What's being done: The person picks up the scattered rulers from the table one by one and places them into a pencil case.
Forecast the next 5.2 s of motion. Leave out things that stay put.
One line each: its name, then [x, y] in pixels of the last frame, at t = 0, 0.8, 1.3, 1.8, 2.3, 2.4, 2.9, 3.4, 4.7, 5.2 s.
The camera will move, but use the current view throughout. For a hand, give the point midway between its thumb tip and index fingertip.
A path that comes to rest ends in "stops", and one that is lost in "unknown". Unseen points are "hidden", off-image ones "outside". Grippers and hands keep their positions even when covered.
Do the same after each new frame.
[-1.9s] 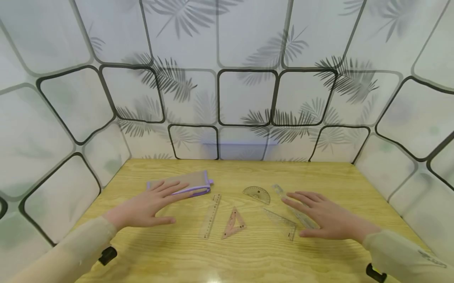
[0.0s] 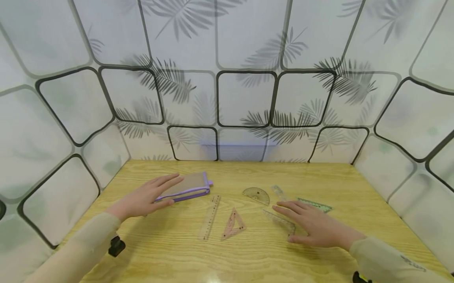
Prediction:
purple mesh pencil case: [184, 186] [184, 186] [184, 186] [184, 186] [184, 186] [184, 186] [184, 186] [181, 187] [175, 196] [172, 201]
left hand: [178, 189] [177, 192] [175, 193] [173, 192] [173, 193] [173, 193] [170, 195] [169, 195] [167, 203] [165, 208]
right hand: [279, 222] [279, 223] [278, 223] [278, 222] [277, 222] [277, 222] [275, 221] [275, 221] [276, 213] [279, 211]

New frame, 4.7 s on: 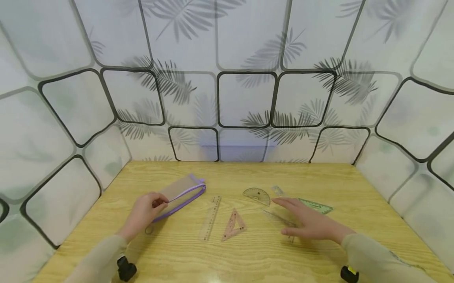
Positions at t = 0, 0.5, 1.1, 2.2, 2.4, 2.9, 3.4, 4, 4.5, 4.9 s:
purple mesh pencil case: [176, 197] [173, 202] [172, 209] [168, 217] [167, 218] [167, 220] [166, 221] stops
left hand: [168, 203] [166, 208] [164, 217] [166, 222] [166, 223] [169, 226] [169, 228] [172, 229] stops
right hand: [277, 214] [280, 211] [281, 209] [288, 205] [290, 204] [298, 203] [304, 204] [311, 204] stops

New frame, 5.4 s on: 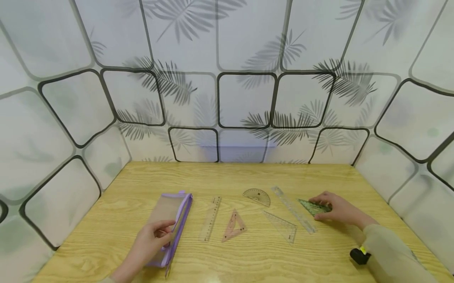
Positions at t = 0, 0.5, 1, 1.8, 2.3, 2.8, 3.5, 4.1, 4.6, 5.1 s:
green triangle ruler: [316, 208] [315, 206] [317, 206] [317, 208] [320, 213] [322, 213] [317, 204] [309, 200] [299, 200] [289, 199]
right hand: [310, 208] [311, 209] [312, 209] [315, 209] [320, 209] [323, 208] [321, 200] [314, 198] [305, 198] [293, 197]

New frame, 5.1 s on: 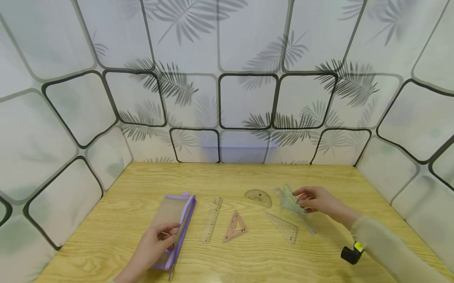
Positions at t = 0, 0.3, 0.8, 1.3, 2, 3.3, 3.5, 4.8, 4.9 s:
green triangle ruler: [290, 201] [281, 204] [269, 209] [258, 213] [240, 217] [208, 211] [204, 209] [184, 223] [183, 223]
right hand: [295, 198] [286, 200] [273, 205] [261, 208] [244, 209] [212, 205] [209, 205] [186, 217] [186, 218]

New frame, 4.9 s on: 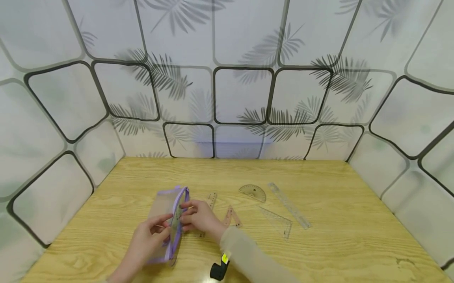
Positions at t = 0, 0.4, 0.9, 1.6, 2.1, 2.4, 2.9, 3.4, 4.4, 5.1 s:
green triangle ruler: [177, 219] [174, 226] [173, 229] hidden hidden hidden hidden hidden hidden hidden
right hand: [180, 214] [176, 219] [176, 222] [180, 218] [188, 212] [194, 208] [205, 203] [219, 199] [242, 193] [257, 194]

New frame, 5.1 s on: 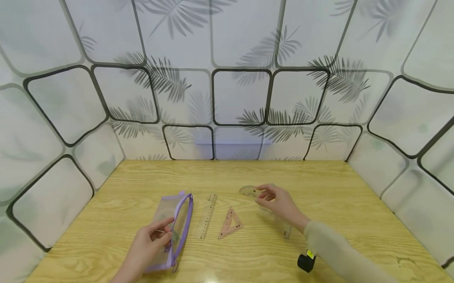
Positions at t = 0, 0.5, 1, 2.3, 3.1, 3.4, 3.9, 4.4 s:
right hand: [256, 195] [265, 196] [273, 195] [284, 195] stops

